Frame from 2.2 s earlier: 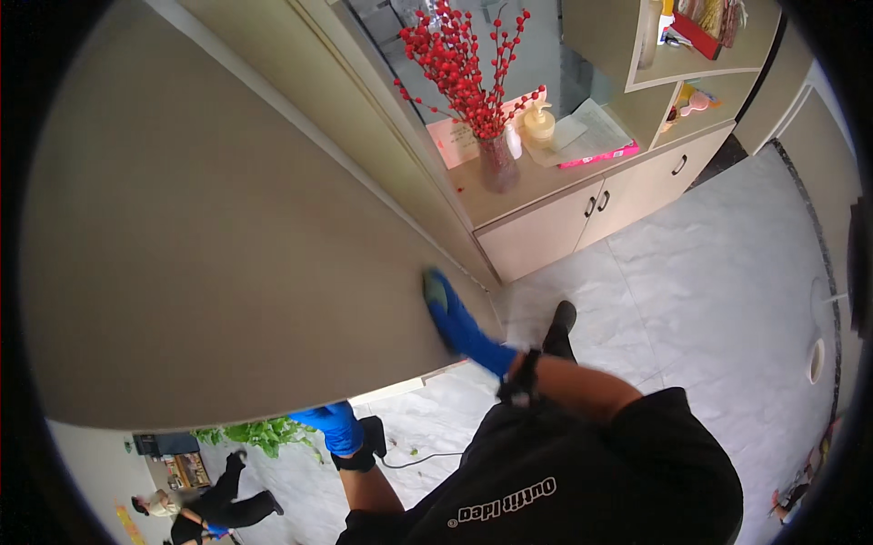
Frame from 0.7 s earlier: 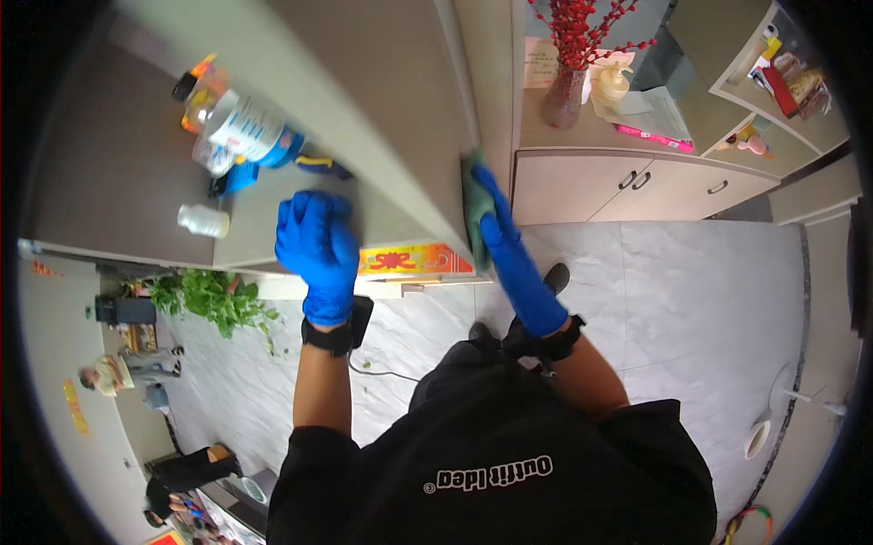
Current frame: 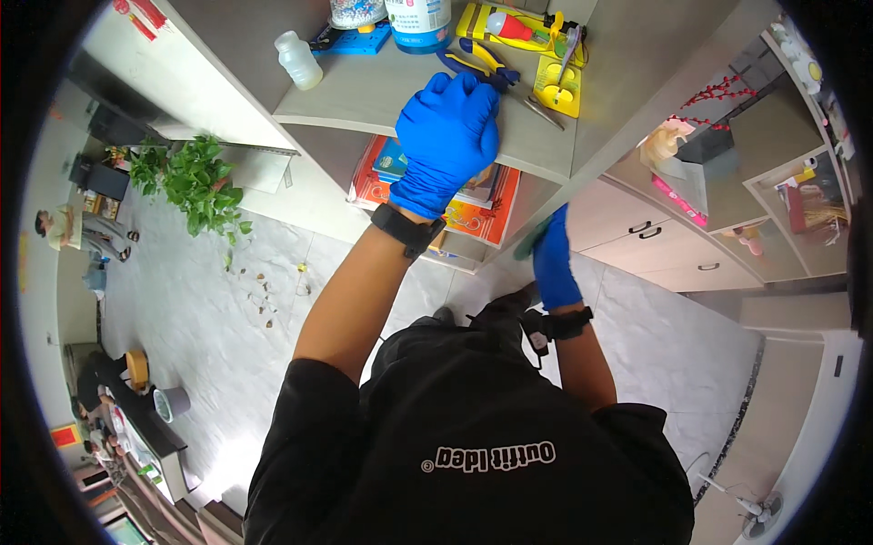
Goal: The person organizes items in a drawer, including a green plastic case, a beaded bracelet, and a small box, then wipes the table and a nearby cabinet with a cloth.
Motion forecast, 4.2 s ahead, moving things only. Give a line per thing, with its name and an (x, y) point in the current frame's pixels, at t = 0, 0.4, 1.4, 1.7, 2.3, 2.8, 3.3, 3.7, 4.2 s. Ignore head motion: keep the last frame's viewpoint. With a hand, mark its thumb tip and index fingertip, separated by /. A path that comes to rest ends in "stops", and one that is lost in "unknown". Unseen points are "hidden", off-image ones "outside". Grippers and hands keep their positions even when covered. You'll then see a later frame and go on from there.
green cleaning cloth: (529, 243) (529, 244) (530, 246) (529, 300) (316, 136) (462, 130) (518, 165) (492, 145) (498, 152)
left hand: (488, 116)/(491, 108) (494, 118)/(495, 101) (502, 125)/(502, 101) (500, 227)/(507, 185) (324, 167)/(292, 126) (474, 180)/(479, 116) (498, 206)/(519, 151) (482, 188)/(493, 132) (510, 188)/(514, 136)
right hand: (567, 196)/(557, 183) (614, 156)/(617, 135) (564, 221)/(555, 212) (555, 276)/(543, 258) (534, 286)/(552, 197) (657, 179)/(668, 141) (620, 176)/(631, 128) (608, 179)/(632, 124) (606, 179)/(629, 131)

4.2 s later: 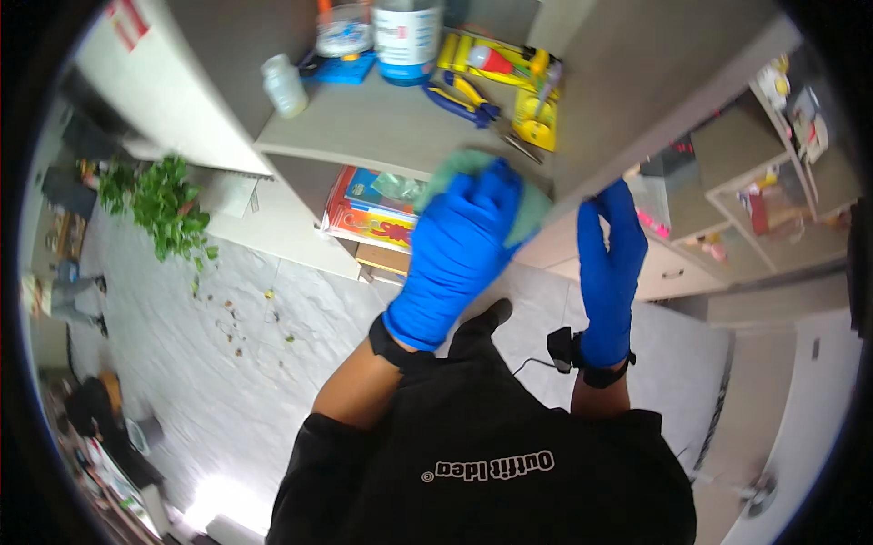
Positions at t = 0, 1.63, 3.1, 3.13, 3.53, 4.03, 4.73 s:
green cleaning cloth: (483, 185) (308, 204) (317, 125) (323, 141) (245, 32) (331, 174) outside
left hand: (493, 219)/(499, 171) (297, 191)/(306, 189) (315, 128)/(325, 101) (323, 140)/(333, 117) (246, 64)/outside (327, 187)/(333, 159) outside
right hand: (584, 210)/(606, 166) (579, 202)/(620, 167) (645, 222)/(655, 209) (644, 222)/(656, 210) (648, 233)/(663, 226) (646, 233)/(654, 216) (645, 231)/(658, 221)

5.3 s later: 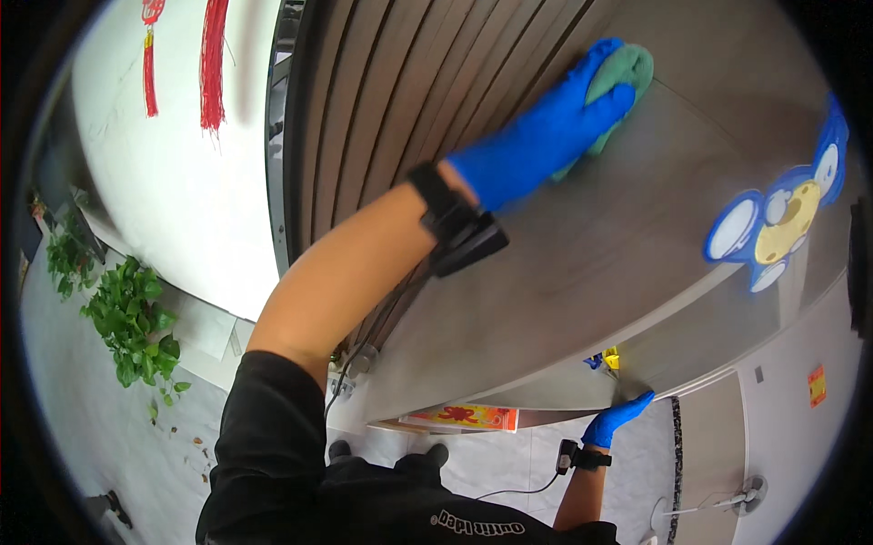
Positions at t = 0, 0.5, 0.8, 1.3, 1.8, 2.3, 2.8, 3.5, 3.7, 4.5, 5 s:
green cleaning cloth: (617, 84) (571, 102) (446, 287) (535, 271) (579, 166) (543, 321) (504, 364) (601, 240) (584, 266) (415, 395) (392, 401)
left hand: (635, 105)/(616, 53) (586, 118)/(571, 88) (451, 295)/(445, 269) (527, 295)/(529, 215) (584, 199)/(588, 120) (525, 345)/(545, 264) (492, 392)/(503, 324) (649, 244)/(611, 176) (606, 281)/(587, 215) (421, 399)/(397, 373) (378, 404)/(381, 390)
right hand: (650, 394)/(649, 380) (650, 393)/(651, 380) (653, 392)/(653, 378) (651, 395)/(652, 384) (643, 396)/(647, 390) (647, 393)/(649, 386) (636, 394)/(641, 388) (632, 387)/(639, 381) stops

